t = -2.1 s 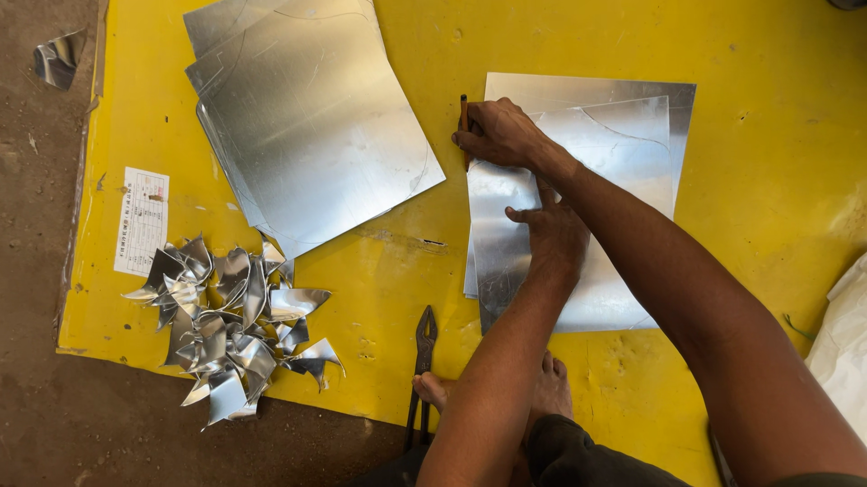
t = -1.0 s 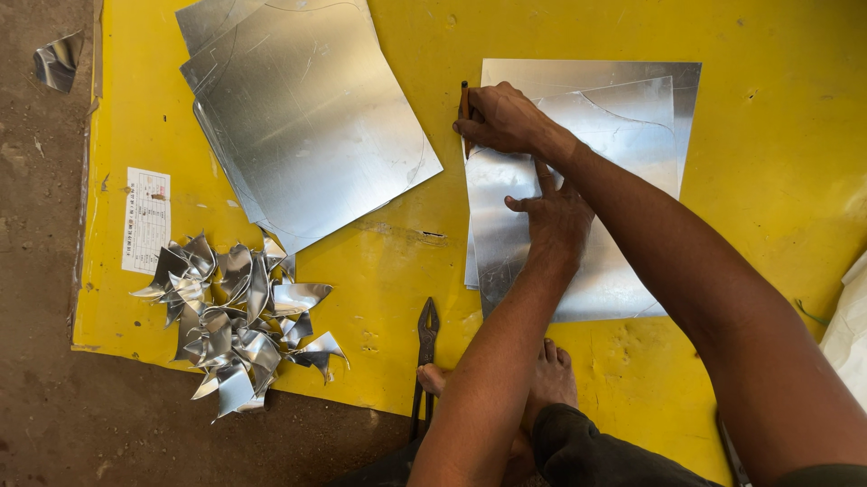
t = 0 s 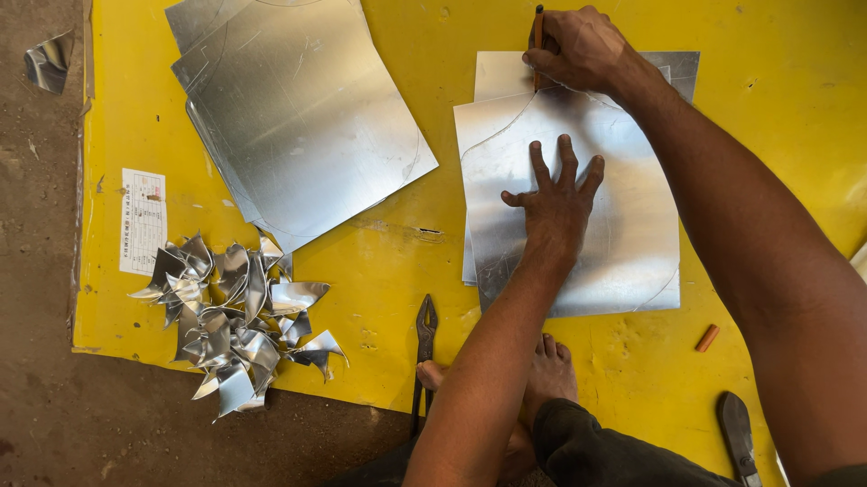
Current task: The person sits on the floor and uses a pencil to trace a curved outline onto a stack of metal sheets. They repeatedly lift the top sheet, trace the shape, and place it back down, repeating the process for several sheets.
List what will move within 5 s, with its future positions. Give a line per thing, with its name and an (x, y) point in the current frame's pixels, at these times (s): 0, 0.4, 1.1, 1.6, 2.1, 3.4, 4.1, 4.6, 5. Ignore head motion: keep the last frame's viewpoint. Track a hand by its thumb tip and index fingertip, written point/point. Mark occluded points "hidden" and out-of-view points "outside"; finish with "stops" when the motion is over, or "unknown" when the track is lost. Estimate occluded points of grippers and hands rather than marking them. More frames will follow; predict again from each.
orange pencil: (538, 47) (610, 32) (631, 70) (660, 82) (727, 101) (756, 246) (722, 299) stops
left hand: (563, 240)/(598, 155) (557, 233)/(596, 156) (559, 229)/(596, 156) (558, 229)/(596, 157) (555, 226)/(597, 156) (562, 253)/(599, 162) (553, 303)/(615, 238) (548, 302)/(608, 237) (549, 303)/(605, 236)
right hand: (514, 51)/(527, 41) (582, 18)/(593, 18) (609, 44)/(621, 57) (638, 75)/(650, 75) (700, 86)/(716, 93) (748, 237)/(749, 230) (725, 288)/(717, 292) (715, 287)/(711, 292) (715, 289)/(709, 293)

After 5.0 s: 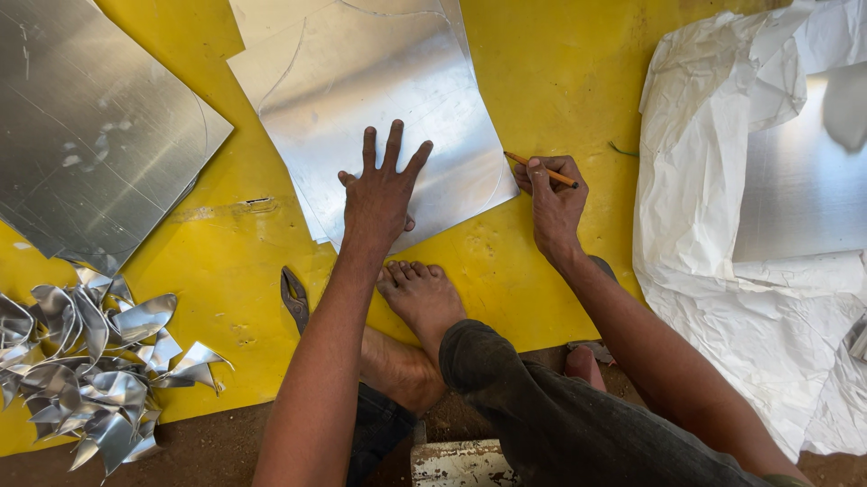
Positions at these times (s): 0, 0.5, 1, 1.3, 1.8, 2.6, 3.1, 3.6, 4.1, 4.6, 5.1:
orange pencil: (540, 169) (535, 185) (508, 226) (487, 245) (440, 280) hidden hidden (369, 284) (398, 278) (472, 234) (540, 161)
curved metal template: (375, 111) (374, 112) (372, 114) (372, 116) (387, 131) (397, 134) (398, 136) (401, 139) (403, 144) (395, 143) (380, 141)
left hand: (406, 230)/(428, 145) (405, 229)/(428, 145) (404, 229)/(429, 145) (404, 229)/(428, 147) (363, 179)/(409, 154) (363, 169)/(408, 148) (365, 168)/(408, 147) (368, 170)/(410, 148) (370, 170)/(410, 150) (380, 172)/(411, 154) (350, 188)/(407, 154)
right hand: (534, 160)/(534, 167) (521, 179)/(527, 183) (499, 222)/(506, 219) (480, 244)/(485, 237) (430, 282)/(427, 270) (354, 293)/(343, 270) (360, 291)/(349, 268) (373, 297)/(358, 273) (405, 296)/(388, 274) (465, 244)/(456, 221) (527, 153)/(524, 164)

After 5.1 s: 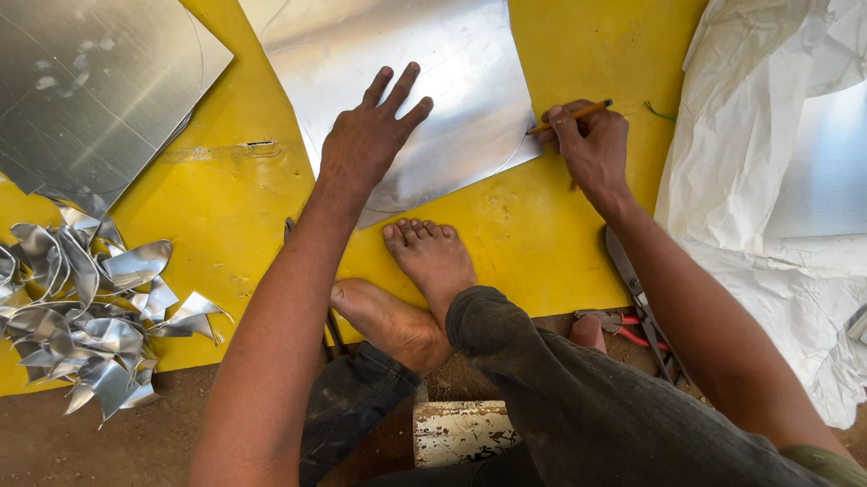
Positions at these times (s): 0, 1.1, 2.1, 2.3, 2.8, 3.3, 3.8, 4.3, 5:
orange pencil: (569, 118) (553, 73) (756, 75) (769, 47) (716, 21) (719, 19) (731, 39) (715, 58) (698, 77)
curved metal template: (396, 84) (395, 73) outside outside outside outside outside outside outside
square metal sheet: (394, 82) (394, 82) (396, 57) (389, 39) outside (29, 20) stops
left hand: (360, 136)/(423, 101) (312, 163)/(309, 148) (345, 199)/(348, 175) (332, 200)/(332, 172) outside (363, 359)/(341, 361) (375, 324)/(331, 327) (406, 322)/(385, 327) (325, 194)/(319, 171)
right hand: (557, 108)/(550, 121) (548, 84)/(537, 88) (756, 53)/(755, 74) (760, 34)/(761, 45) (713, 13)/(724, 29) (719, 13)/(722, 24) (735, 36)/(750, 34) (824, 9)/outside (691, 71)/(695, 83)

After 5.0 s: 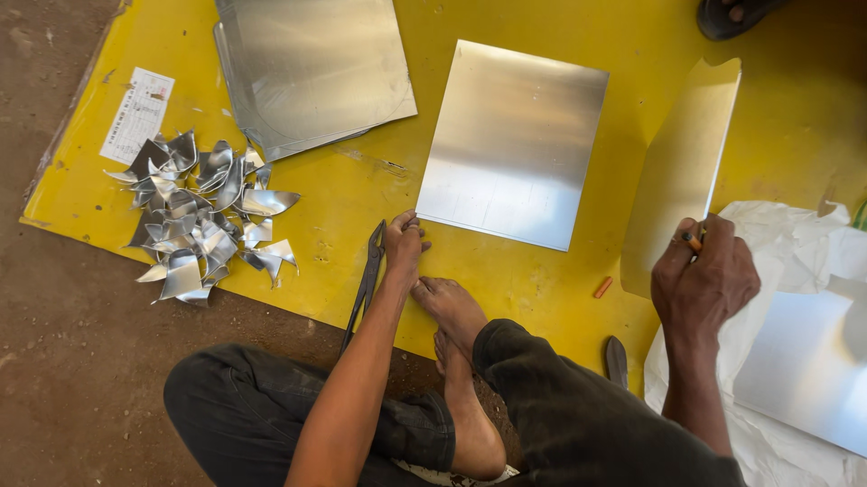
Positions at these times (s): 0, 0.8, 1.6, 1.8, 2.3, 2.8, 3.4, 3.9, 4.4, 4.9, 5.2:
orange pencil: (694, 242) (725, 268) hidden hidden hidden hidden (597, 215) (598, 219) stops
curved metal template: (680, 176) (697, 181) (497, 179) (485, 179) (484, 176) (505, 174) (506, 167) (507, 169) stops
square metal sheet: (513, 145) (514, 144) (483, 172) (475, 168) (478, 173) (504, 174) (505, 167) (506, 169) stops
left hand: (414, 226)/(415, 211) (415, 224)/(418, 221) (412, 238)/(409, 234) (418, 217)/(412, 211) (416, 187)/(410, 182) (420, 165)/(412, 159) (427, 193)/(421, 188) (426, 196)/(420, 192) stops
right hand: (690, 237)/(691, 245) (731, 255)/(720, 277) (407, 291)/(393, 272) (409, 280)/(400, 260) (406, 278)/(400, 260) (559, 204)/(565, 203) (573, 219)/(580, 221) stops

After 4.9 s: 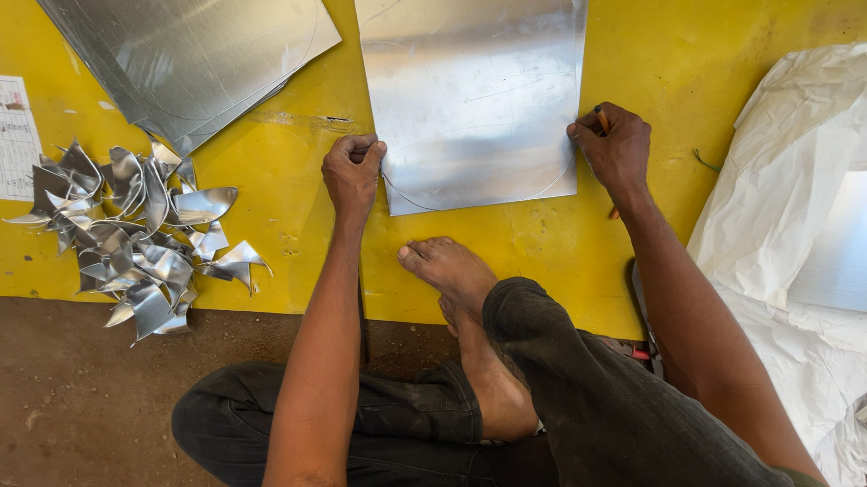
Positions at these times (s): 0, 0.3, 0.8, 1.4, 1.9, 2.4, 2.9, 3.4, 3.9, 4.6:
orange pencil: (601, 120) (602, 122) (597, 120) (598, 116) (608, 115) (607, 119) (605, 120) (600, 123) (596, 117) outside
curved metal template: (474, 88) (474, 87) (470, 76) (472, 71) (472, 70) (472, 81) (473, 81) (472, 76) (481, 66) (480, 82)
square metal sheet: (473, 88) (473, 87) (469, 76) (471, 72) (471, 70) (471, 81) (471, 81) (470, 77) (478, 73) (478, 73)
left hand: (381, 144)/(373, 141) (382, 145)/(374, 142) (383, 143)/(373, 141) (380, 142)/(371, 139) (381, 143)/(370, 117) (383, 145)/(371, 119) (382, 144)/(369, 119) (406, 120)/(399, 81) (491, 148)/(520, 44) (490, 112)/(516, 46)
right hand: (573, 129)/(584, 131) (572, 129)/(584, 130) (576, 126)/(592, 134) (572, 127)/(584, 123) (573, 126)/(581, 125) (573, 128)/(582, 126) (574, 128)/(583, 128) (574, 130)/(585, 130) (580, 124)/(592, 119) outside

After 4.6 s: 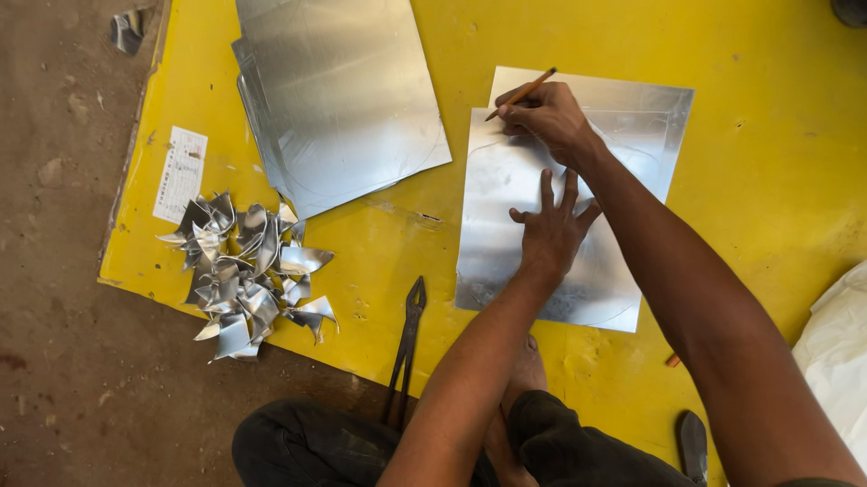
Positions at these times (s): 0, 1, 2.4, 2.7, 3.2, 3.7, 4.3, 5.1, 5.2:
orange pencil: (522, 95) (465, 119) (538, 81) (550, 79) (627, 81) (633, 101) (647, 112) (714, 154) (717, 159)
right hand: (496, 100)/(495, 104) (451, 140)/(455, 134) (523, 100)/(531, 88) (530, 93)/(537, 74) (589, 76)/(591, 77) (599, 88)/(602, 94) (613, 113)/(620, 110) (679, 156)/(680, 156) (681, 159)/(682, 159)

